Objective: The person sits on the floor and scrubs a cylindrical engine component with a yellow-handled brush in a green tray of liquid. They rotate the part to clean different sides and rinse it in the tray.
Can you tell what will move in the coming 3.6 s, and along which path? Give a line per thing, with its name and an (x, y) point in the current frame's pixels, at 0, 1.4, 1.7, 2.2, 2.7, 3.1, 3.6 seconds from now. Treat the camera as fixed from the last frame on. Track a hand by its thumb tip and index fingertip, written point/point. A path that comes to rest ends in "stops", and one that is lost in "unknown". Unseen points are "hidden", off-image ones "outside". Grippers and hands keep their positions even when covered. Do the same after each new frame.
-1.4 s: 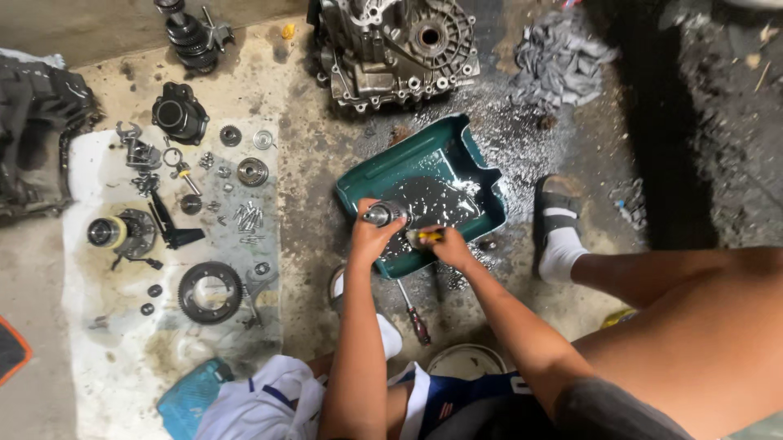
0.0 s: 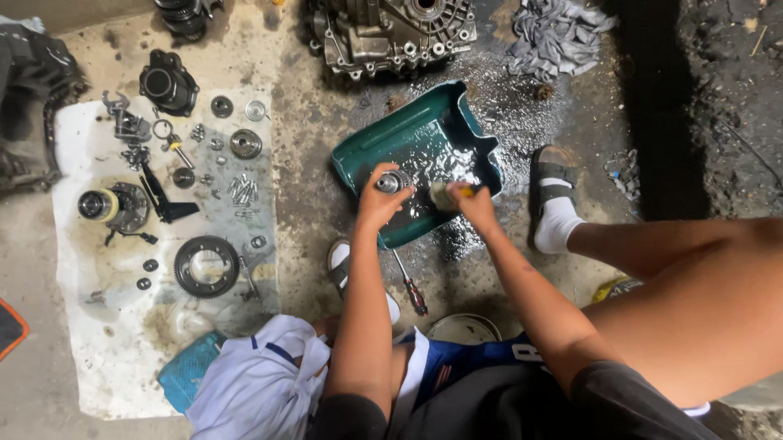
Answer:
yellow-handled brush: (454, 193) (439, 167) (439, 169) (448, 156) (433, 197) (437, 189) (445, 156)
left hand: (412, 191)/(396, 168) (417, 201)/(405, 168) (411, 202)/(398, 171) (404, 204)/(392, 167) (417, 199)/(397, 170) (410, 206)/(390, 171) (417, 202)/(397, 176)
right hand: (446, 181)/(444, 184) (444, 157)/(436, 158) (448, 152)/(440, 155) (444, 146)/(437, 156) (434, 209)/(423, 190) (425, 183)/(424, 181) (442, 145)/(438, 149)

